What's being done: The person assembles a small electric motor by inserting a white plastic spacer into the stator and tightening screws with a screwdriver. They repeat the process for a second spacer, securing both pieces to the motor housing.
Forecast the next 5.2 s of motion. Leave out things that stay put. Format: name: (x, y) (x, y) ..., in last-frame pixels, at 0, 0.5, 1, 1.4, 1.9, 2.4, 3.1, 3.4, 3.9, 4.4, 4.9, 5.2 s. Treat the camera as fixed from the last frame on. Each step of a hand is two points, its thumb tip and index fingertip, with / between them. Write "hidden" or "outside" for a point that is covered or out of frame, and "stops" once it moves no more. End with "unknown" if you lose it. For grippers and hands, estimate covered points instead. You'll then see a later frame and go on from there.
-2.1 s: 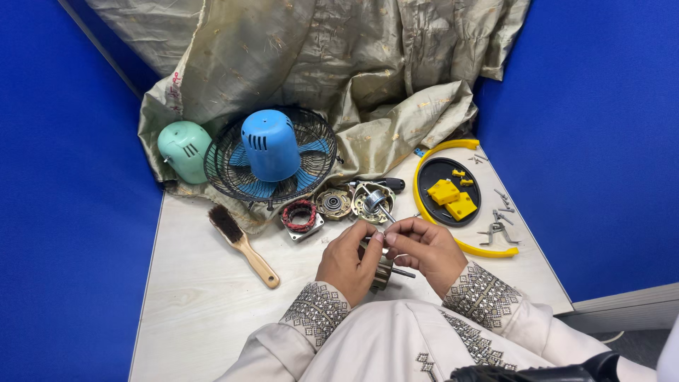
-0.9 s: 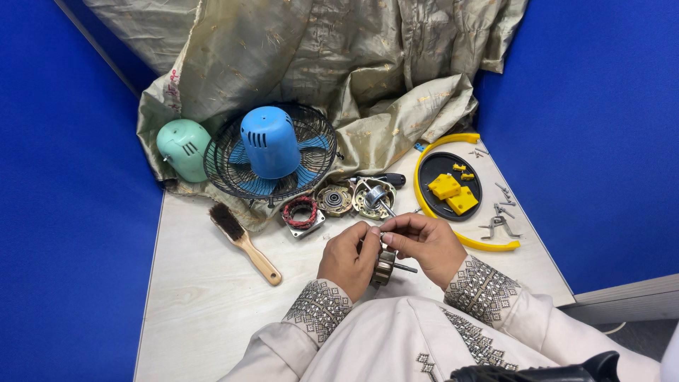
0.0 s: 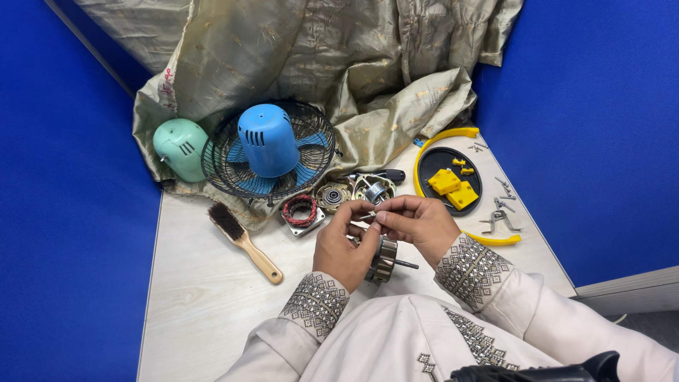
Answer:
left hand: (377, 226)/(372, 211) (368, 225)/(364, 213) (368, 226)/(364, 220) (367, 215)/(367, 219) (370, 230)/(361, 217) (362, 213)/(363, 224) (356, 212)/(363, 225) (361, 214)/(363, 227) (366, 227)/(359, 217) (360, 216)/(363, 226) (360, 228)/(357, 219) (356, 222)/(357, 225)

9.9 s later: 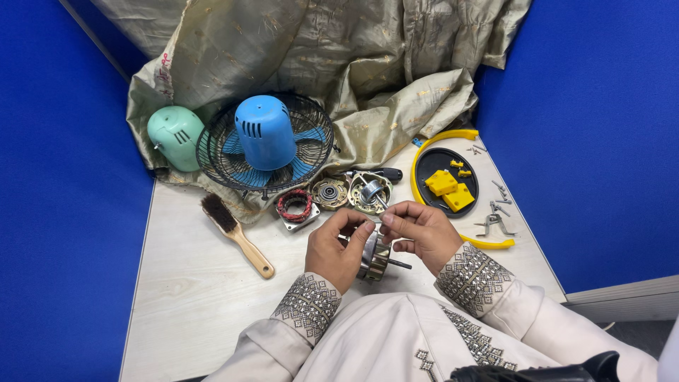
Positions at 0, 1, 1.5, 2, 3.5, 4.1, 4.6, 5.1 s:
long metal screw: (380, 215) (387, 231) (383, 232) (379, 231) (372, 228) stops
left hand: (371, 225)/(366, 224) (360, 237)/(355, 233) (359, 238)/(355, 235) (360, 239)/(355, 234) (359, 224)/(355, 224) (358, 224)/(355, 221) (360, 229)/(358, 223) (363, 227)/(362, 221)
right hand: (392, 219)/(386, 218) (390, 233)/(391, 231) (392, 236)/(386, 234) (385, 234)/(386, 235) (381, 243)/(382, 234) stops

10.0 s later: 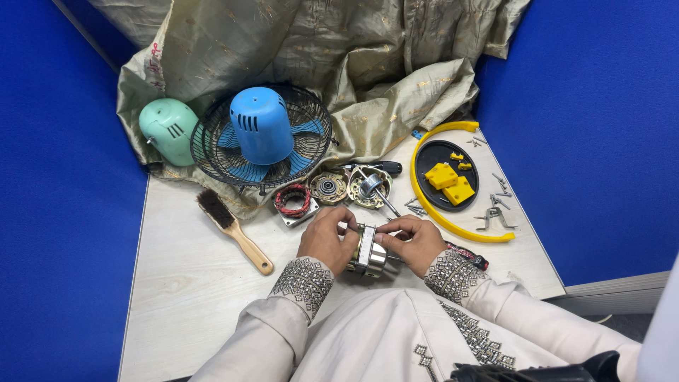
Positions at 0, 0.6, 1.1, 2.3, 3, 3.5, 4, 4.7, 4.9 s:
silver electric motor with shaft: (367, 251) (366, 250) (367, 251) (364, 243) (349, 238) stops
screwdriver with black and red handle: (466, 255) (466, 255) (466, 255) (466, 255) (435, 245) (414, 243) (413, 245) stops
left hand: (351, 233)/(351, 227) (351, 232)/(355, 212) (350, 232)/(355, 214) (382, 263)/(350, 213) (369, 255)/(337, 209) (366, 255)/(338, 214) stops
right hand: (379, 241)/(379, 233) (378, 241)/(378, 234) (376, 241)/(377, 233) (385, 241)/(381, 229) (446, 261)/(446, 239) (428, 261)/(420, 241) (425, 262)/(419, 242) (422, 264)/(422, 254) (424, 260)/(422, 252)

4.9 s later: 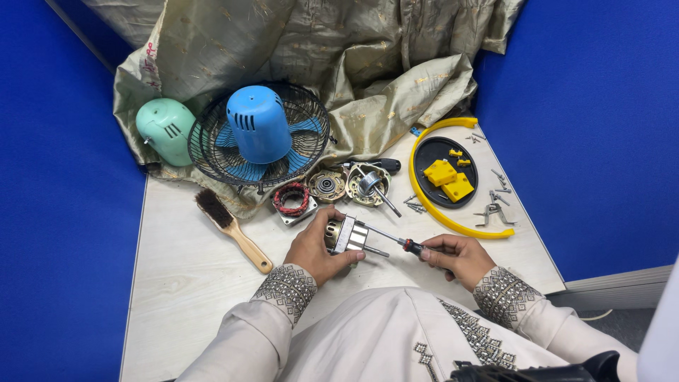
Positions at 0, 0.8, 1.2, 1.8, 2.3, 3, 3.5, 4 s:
right hand: (423, 257)/(421, 249) (416, 262)/(421, 249) (417, 261)/(418, 253) (415, 265)/(413, 269) (414, 266)/(415, 265) (411, 260)/(411, 254) (411, 267)/(415, 253) (413, 262)/(411, 266)

